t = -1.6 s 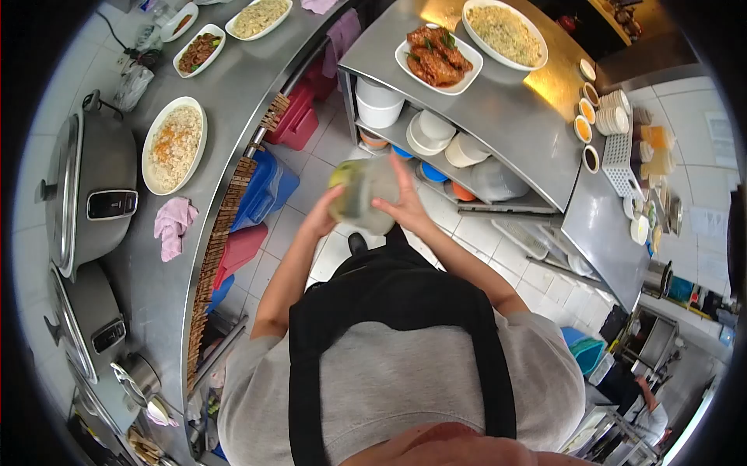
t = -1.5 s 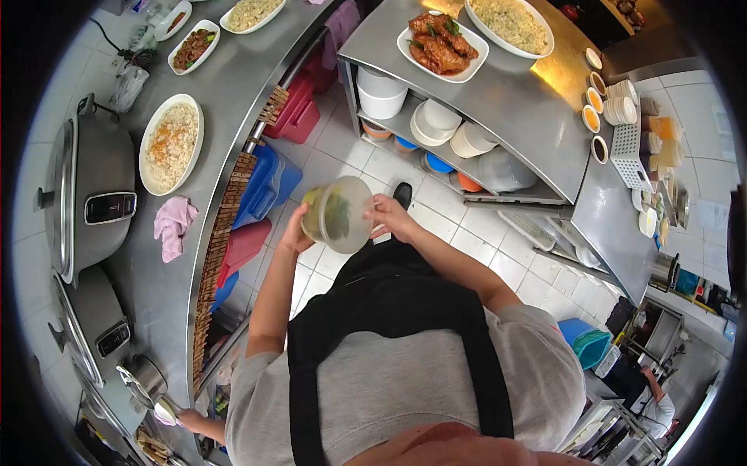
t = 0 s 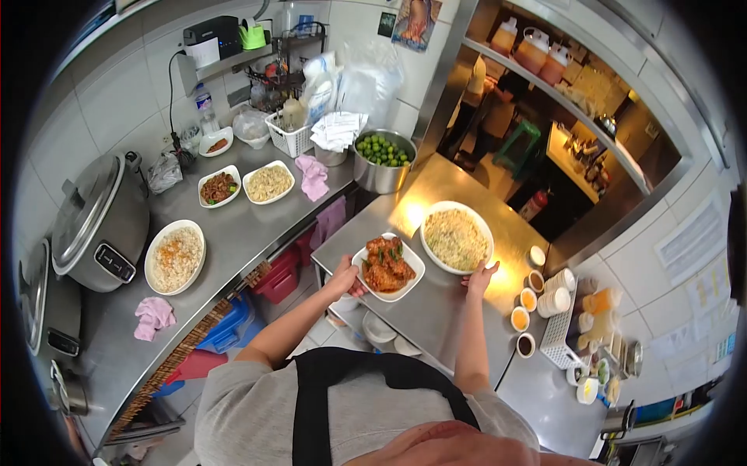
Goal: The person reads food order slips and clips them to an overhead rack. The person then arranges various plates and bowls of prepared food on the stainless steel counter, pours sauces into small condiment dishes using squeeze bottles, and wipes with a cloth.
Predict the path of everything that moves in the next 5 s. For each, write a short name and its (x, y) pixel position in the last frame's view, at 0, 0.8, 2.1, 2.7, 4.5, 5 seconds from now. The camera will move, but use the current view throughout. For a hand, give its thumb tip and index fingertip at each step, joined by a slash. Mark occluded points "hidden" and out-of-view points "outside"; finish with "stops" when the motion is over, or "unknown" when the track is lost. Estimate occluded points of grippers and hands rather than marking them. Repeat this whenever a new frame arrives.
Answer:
square white dish of glazed meat: (388, 267) (407, 220) stops
large oval plate of fried rice: (456, 238) (463, 254) stops
printed order slip: hidden hidden (349, 250) (348, 249) (258, 266) (303, 220)
left hand: (356, 268)/(356, 256) (375, 214)/(374, 210) (343, 254)/(347, 241) (343, 274)/(343, 244) (239, 262)/(248, 252) (260, 217)/(294, 210)
right hand: (481, 262)/(498, 263) (497, 168)/(512, 155) (361, 279)/(356, 267) (353, 275)/(344, 264) (316, 247)/(312, 230) (317, 225)/(319, 208)

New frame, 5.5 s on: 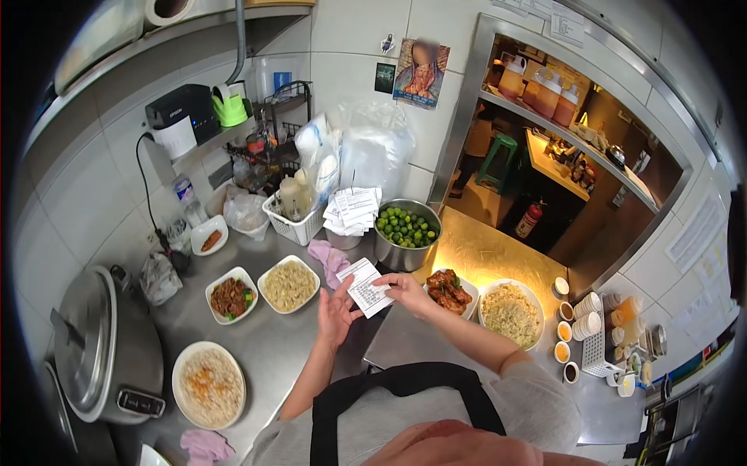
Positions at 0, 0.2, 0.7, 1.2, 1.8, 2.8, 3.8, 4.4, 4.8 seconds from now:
printed order slip: (366, 288) (377, 209) hidden hidden hidden hidden hidden hidden hidden
pink cloth: (207, 446) (207, 446) (207, 446) (207, 446) (207, 446) (207, 446) outside outside outside
left hand: (322, 287)/(354, 277) (314, 281)/(340, 267) (296, 285)/(327, 275) (309, 270)/(341, 263) (309, 307)/(334, 295) outside outside outside outside
right hand: (387, 293)/(374, 282) (396, 211)/(376, 199) (453, 5)/outside outside (417, 57)/(416, 41) (277, 298)/(268, 288) outside outside outside

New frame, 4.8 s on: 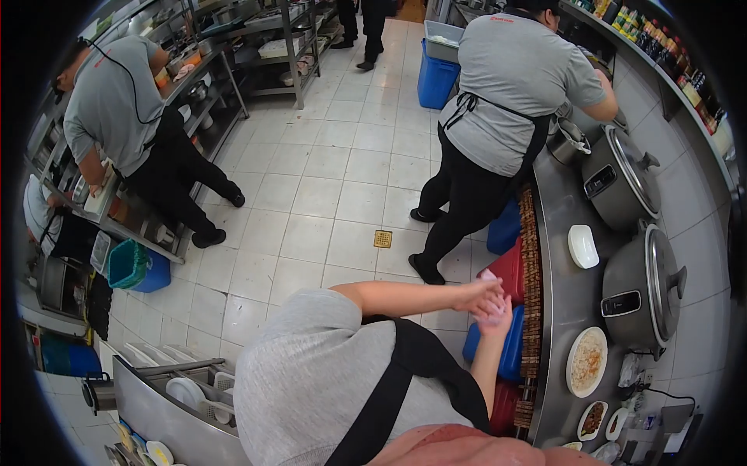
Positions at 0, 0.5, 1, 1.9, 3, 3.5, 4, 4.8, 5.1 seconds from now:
pink cloth: (493, 297) (479, 283) (475, 288) (439, 276) (471, 293) (514, 355) (558, 426) stops
left hand: (500, 277)/(503, 293) (482, 266)/(490, 278) (483, 275)/(488, 280) (441, 264)/(456, 266) (499, 273)/(484, 281) (518, 356)/(526, 347) (525, 397)/(543, 385) (575, 353)/(568, 365) (577, 382)/(563, 391)
right hand: (506, 295)/(495, 283) (485, 282)/(485, 271) (486, 304)/(504, 296) (451, 278)/(452, 259) (468, 296)/(469, 292) (506, 360)/(514, 346) (575, 432)/(577, 433) (558, 446)/(559, 447) outside

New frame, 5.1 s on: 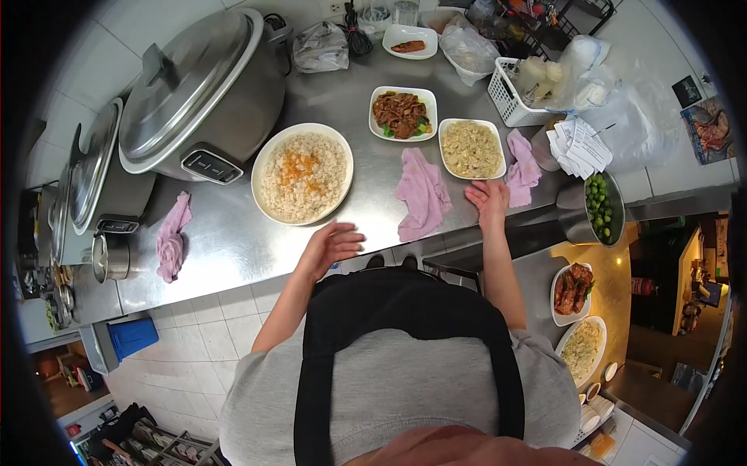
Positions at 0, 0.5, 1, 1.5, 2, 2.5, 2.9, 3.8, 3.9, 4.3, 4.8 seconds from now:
pink cloth: (421, 193) (421, 193) (427, 217) (512, 208) (495, 214) (508, 244) (501, 233) (485, 185) (480, 182) (480, 177) (474, 187)
square white dish of beef and broccoli: (403, 114) (403, 115) (397, 159) (435, 171) (435, 171) (435, 171) (435, 171) (421, 172) stops
small square dish of fried rice: (472, 149) (473, 134) (447, 89) stops
left hand: (334, 218)/(353, 227) (382, 134)/(375, 127) (378, 188)/(370, 174) (434, 157)/(432, 139) (490, 194)/(486, 193) (526, 193)/(533, 195) (482, 180)/(489, 182) (380, 174)/(388, 153) stops
right hand: (490, 178)/(491, 176) (495, 155)/(501, 149) (439, 205)/(447, 202) (532, 193)/(529, 196) (516, 221)/(517, 214) (525, 250)/(522, 251) (532, 266)/(531, 262) (464, 144)/(458, 136) (450, 141)/(443, 136) (462, 143)/(455, 140) (464, 183)/(458, 178)

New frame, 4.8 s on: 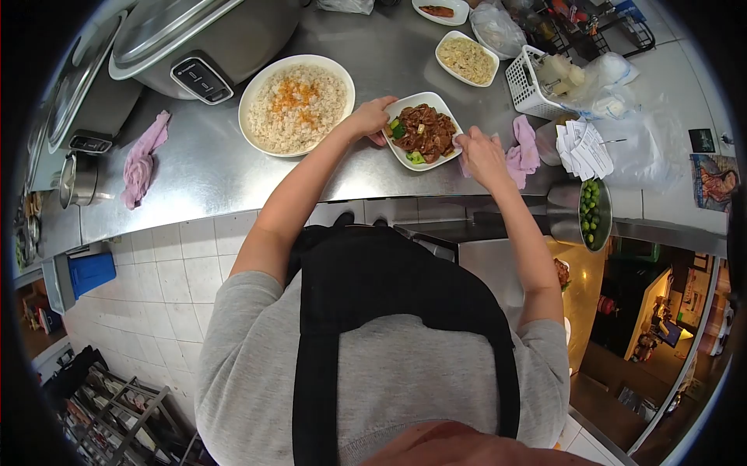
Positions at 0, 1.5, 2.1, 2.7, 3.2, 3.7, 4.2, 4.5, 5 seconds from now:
square white dish of glazed meat: (561, 274) (561, 274) (561, 274) (561, 274) (561, 274) (561, 274) (561, 274) (550, 291) (569, 286)
pink cloth: (476, 155) (482, 156) (487, 158) (479, 174) (429, 198) (355, 116) (367, 133) stops
square white dish of beef and broccoli: (423, 132) (420, 130) (430, 134) (451, 128) stops
left hand: (381, 119)/(395, 101) (383, 141)/(384, 119) (391, 131)/(393, 115) (406, 166)/(399, 147) (432, 189)/(427, 165) (340, 182)/(351, 185) (504, 263)/(508, 252) (535, 283)/(535, 269) (556, 282)/(555, 273)
right hand: (467, 149)/(461, 142) (491, 133)/(486, 131) (483, 130)/(479, 120) (481, 168)/(497, 155) (438, 192)/(442, 177) (365, 150)/(378, 131) (500, 350)/(505, 352) (515, 376)/(516, 378) (538, 370)/(539, 370)

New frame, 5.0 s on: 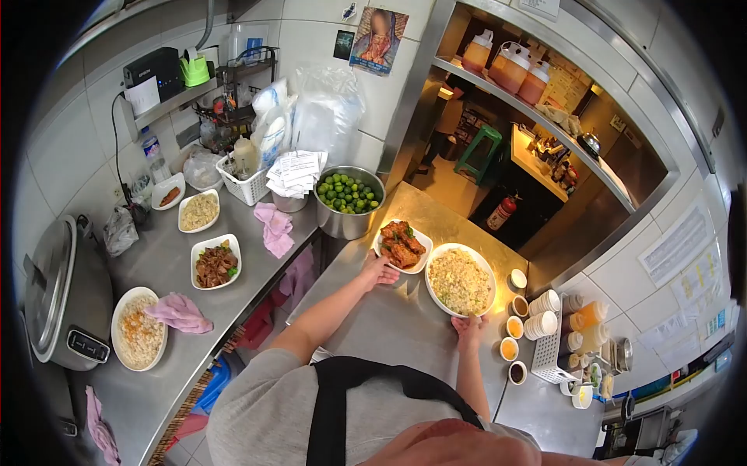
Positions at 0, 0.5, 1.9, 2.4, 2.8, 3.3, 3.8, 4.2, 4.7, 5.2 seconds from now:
large oval plate of garlic-topped rice: (139, 329) (139, 329) (139, 329) (139, 329) (139, 329) (139, 329) (139, 329) (139, 329) (141, 329) (145, 344)
serving spoon: hidden hidden hidden outside (296, 368) (364, 338) (442, 296) (436, 290) stops
left hand: (388, 257)/(384, 254) (352, 329)/(359, 317) outside outside outside/(128, 464) (286, 347)/(285, 330) (245, 366)/(242, 358) (157, 380)/(153, 378) (143, 365)/(139, 362) (146, 377)/(142, 366)
right hand: (472, 311)/(479, 309) (450, 320)/(450, 318) (303, 370)/(300, 360) (323, 372)/(318, 362) (294, 391)/(289, 382) (399, 295)/(401, 286) (433, 285)/(439, 281) (266, 309)/(260, 293) (191, 322)/(187, 307) (231, 356)/(225, 339)

